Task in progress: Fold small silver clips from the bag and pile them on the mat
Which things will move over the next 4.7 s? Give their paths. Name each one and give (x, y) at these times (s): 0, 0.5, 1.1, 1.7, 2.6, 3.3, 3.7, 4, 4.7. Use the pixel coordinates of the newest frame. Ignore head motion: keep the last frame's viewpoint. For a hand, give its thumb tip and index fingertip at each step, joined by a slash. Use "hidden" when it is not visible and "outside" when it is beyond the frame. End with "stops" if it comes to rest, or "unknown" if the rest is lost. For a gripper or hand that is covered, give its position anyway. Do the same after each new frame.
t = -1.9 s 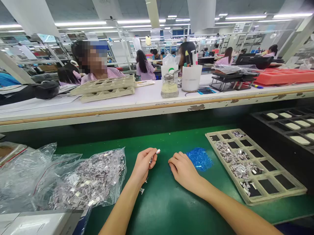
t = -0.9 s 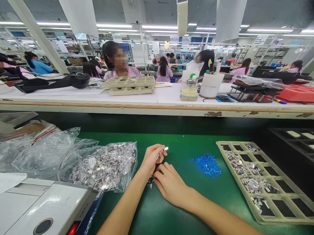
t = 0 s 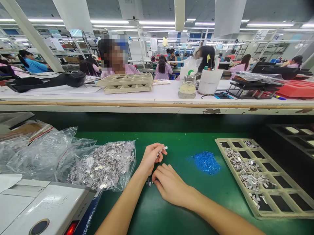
handful of small silver clips: (158, 156) (158, 156) (163, 160) (157, 157) (150, 152) (151, 152) (153, 152) (154, 152) (158, 152)
small silver clip: hidden hidden hidden hidden hidden (158, 174) (158, 174) (159, 174) (172, 151)
left hand: (166, 145)/(164, 151) (166, 145)/(165, 149) (172, 149)/(172, 156) (174, 152)/(172, 157) (152, 142)/(156, 145) (157, 142)/(157, 146) (168, 147)/(166, 152) (166, 146)/(164, 150) (171, 151)/(169, 154)
right hand: (157, 181)/(155, 183) (175, 148)/(174, 148) (174, 152)/(170, 151) (176, 151)/(175, 154) (157, 176)/(150, 170) (157, 174)/(155, 173) (167, 158)/(166, 157) (160, 173)/(160, 175) (174, 152)/(173, 154)

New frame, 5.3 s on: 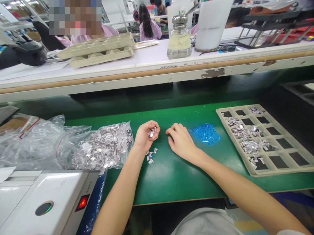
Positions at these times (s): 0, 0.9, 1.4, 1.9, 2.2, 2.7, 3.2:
left hand: (156, 126)/(157, 128) (168, 127)/(164, 132) (167, 130)/(163, 132) (167, 127)/(165, 132) (165, 125)/(163, 131) (153, 123)/(152, 126) (155, 123)/(154, 127)
right hand: (170, 137)/(166, 136) (169, 128)/(168, 127) (170, 129)/(170, 130) (173, 130)/(172, 131) (178, 133)/(176, 135) (178, 154)/(171, 148) (172, 151)/(176, 135)

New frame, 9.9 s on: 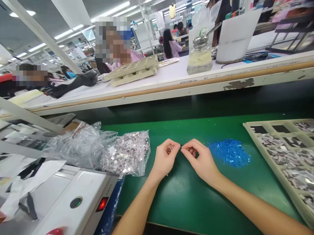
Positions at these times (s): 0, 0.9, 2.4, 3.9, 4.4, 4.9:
handful of small silver clips: (169, 149) (155, 147) hidden (161, 149) hidden hidden
small silver clip: hidden (169, 156) (177, 143) hidden hidden hidden
left hand: (180, 145)/(178, 150) (157, 134)/(157, 141) (178, 143)/(178, 152) (166, 136)/(167, 144) (176, 140)/(174, 148) (173, 138)/(172, 146)
right hand: (183, 149)/(183, 152) (171, 156)/(170, 156) (180, 142)/(179, 144) (172, 155)/(170, 156) (176, 143)/(177, 143) (176, 143)/(175, 145)

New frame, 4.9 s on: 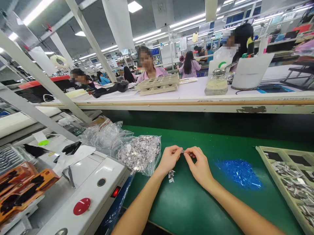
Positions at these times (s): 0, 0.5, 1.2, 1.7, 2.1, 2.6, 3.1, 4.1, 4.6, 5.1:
small silver clip: (183, 151) (178, 147) hidden hidden hidden hidden hidden hidden hidden hidden
small silver clip: hidden hidden (175, 165) (185, 151) (186, 151) (184, 150) (177, 147) hidden hidden hidden
left hand: (184, 147)/(181, 155) (179, 144)/(176, 151) (173, 141)/(172, 148) (187, 150)/(186, 153) (187, 151)/(186, 154) (186, 150)/(184, 154) (177, 147)/(177, 149) (183, 148)/(182, 154) (187, 152)/(185, 159) (186, 151)/(184, 159)
right hand: (186, 152)/(184, 154) (186, 158)/(183, 160) (178, 165)/(177, 168) (186, 152)/(185, 153) (187, 150)/(187, 151) (186, 152)/(185, 154) (184, 159)/(182, 158) (186, 154)/(185, 156) (188, 153)/(186, 149) (187, 152)/(185, 154)

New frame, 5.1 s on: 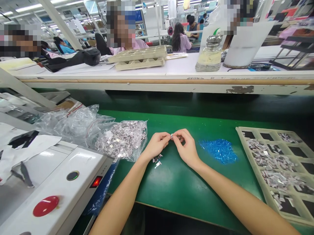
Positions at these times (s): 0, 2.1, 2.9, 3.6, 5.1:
small silver clip: hidden (172, 139) (172, 137) (171, 137) (167, 133)
left hand: (174, 135)/(172, 143) (173, 138)/(168, 140) (173, 139)/(168, 140) (172, 137)/(168, 140) (168, 132)/(167, 137)
right hand: (175, 136)/(172, 138) (174, 138)/(174, 137) (172, 138)/(173, 138) (172, 139)/(173, 140) (173, 142)/(172, 145)

